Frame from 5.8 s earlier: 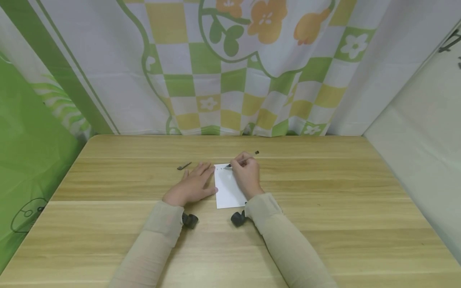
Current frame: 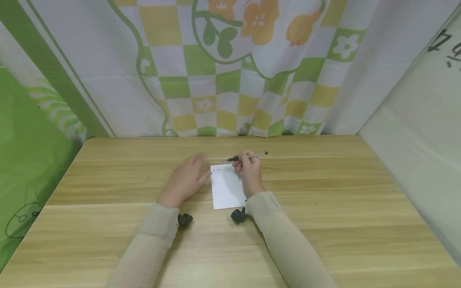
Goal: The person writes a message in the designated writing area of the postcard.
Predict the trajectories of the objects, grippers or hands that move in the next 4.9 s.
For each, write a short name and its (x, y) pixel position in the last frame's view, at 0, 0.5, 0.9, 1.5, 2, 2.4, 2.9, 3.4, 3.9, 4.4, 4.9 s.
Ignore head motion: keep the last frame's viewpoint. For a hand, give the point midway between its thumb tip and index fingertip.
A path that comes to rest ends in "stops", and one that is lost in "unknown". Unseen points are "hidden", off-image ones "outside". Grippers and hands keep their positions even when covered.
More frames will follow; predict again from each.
pen with black grip and clear barrel: (245, 157) (244, 157) (244, 157) (244, 158) (244, 158) (244, 157) (241, 158) (238, 158) (236, 159) stops
dark pen cap: hidden hidden (182, 167) (182, 166) (184, 167) (191, 166) (202, 165) (209, 165) (213, 165) stops
left hand: (212, 164) (193, 154) (186, 165) (183, 169) (185, 169) (193, 168) (203, 167) (210, 167) (214, 167) stops

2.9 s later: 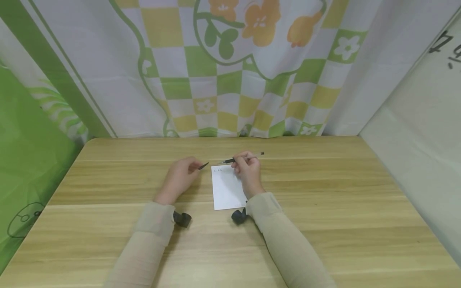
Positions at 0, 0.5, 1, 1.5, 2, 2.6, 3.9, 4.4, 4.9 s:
pen with black grip and clear barrel: (242, 158) (239, 158) (237, 159) (236, 160) (236, 160) (237, 160) (233, 163) (233, 171) (230, 174)
dark pen cap: (203, 166) (210, 166) (214, 166) (217, 166) (217, 166) (217, 166) (212, 161) stops
left hand: (204, 168) (211, 167) (215, 168) (217, 168) (216, 167) (217, 167) (211, 161) stops
right hand: (238, 157) (235, 158) (234, 159) (233, 159) (234, 160) (233, 160) (233, 159) (234, 168) (231, 173)

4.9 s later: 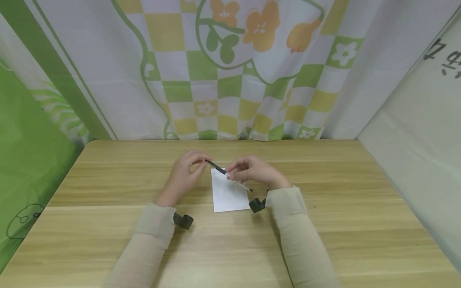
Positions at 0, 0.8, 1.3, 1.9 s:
pen with black grip and clear barrel: (230, 176) (249, 167) (256, 175) (261, 179)
dark pen cap: (212, 164) (238, 153) (246, 162) (249, 167)
right hand: (231, 175) (250, 166) (257, 173) (261, 177)

